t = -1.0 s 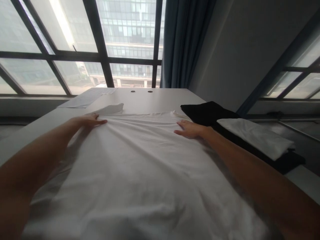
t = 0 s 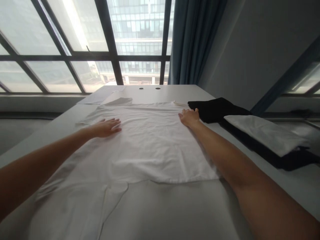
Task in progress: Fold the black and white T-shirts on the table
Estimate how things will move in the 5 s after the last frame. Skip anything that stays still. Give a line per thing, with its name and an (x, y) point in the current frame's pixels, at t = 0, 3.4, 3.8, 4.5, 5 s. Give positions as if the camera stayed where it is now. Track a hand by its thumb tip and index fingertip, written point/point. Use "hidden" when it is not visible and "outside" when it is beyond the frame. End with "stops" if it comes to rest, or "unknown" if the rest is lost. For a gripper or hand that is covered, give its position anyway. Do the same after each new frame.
white T-shirt: (142, 137) (140, 137) (136, 145) (138, 148) (140, 146)
right hand: (179, 114)/(183, 113) (216, 147)/(216, 135) (218, 154)/(214, 134) (220, 155)/(216, 138) (219, 154)/(216, 139)

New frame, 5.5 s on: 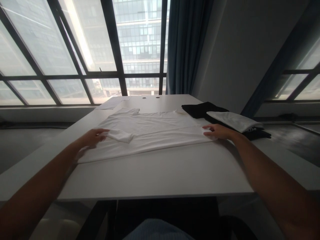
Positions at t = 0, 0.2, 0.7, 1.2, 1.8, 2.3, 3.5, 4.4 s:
right hand: (201, 134)/(202, 129) (202, 134)/(202, 130) (202, 134)/(202, 130) (202, 134)/(201, 130) (203, 133)/(199, 127) (201, 127)/(198, 123) (200, 133)/(198, 130) (199, 133)/(198, 130)

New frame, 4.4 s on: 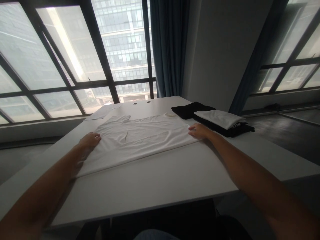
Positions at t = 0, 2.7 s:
left hand: (101, 138)/(100, 137) (96, 145)/(94, 141)

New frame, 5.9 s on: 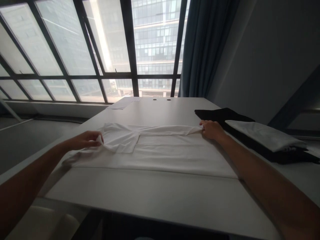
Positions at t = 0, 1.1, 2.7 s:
right hand: (204, 129)/(200, 126) (207, 131)/(203, 130) (220, 136)/(214, 136)

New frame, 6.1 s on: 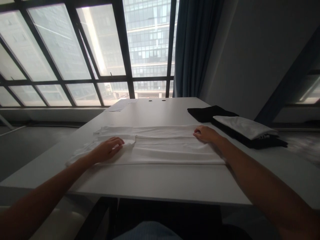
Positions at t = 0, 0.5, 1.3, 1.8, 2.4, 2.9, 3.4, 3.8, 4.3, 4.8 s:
left hand: (122, 146)/(122, 148) (123, 143)/(122, 147) (122, 131)/(120, 128) (120, 130)/(117, 127) (129, 135)/(129, 132) (145, 145)/(143, 145) (155, 147)/(157, 142) (161, 158)/(166, 147) (128, 168)/(134, 145) (93, 162)/(109, 155)
right hand: (193, 134)/(195, 134) (193, 134)/(194, 133) (190, 132)/(190, 129) (186, 127)/(186, 127) (197, 148)/(199, 144) (198, 145)/(199, 141) (198, 142)/(195, 138) (168, 140)/(168, 134) (181, 132)/(181, 131) (184, 127)/(186, 128)

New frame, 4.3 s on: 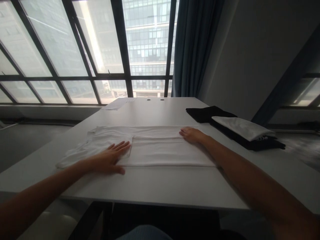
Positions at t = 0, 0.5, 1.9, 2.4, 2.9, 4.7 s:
white T-shirt: (147, 145) (147, 145) (167, 130) (163, 130) (155, 133) (149, 137)
left hand: (124, 169)/(130, 145) (87, 163)/(104, 155) unknown
right hand: (179, 131)/(180, 130) (182, 126)/(184, 127) (199, 137)/(202, 139) (198, 136)/(202, 138) (183, 156)/(190, 152) (168, 128)/(170, 131)

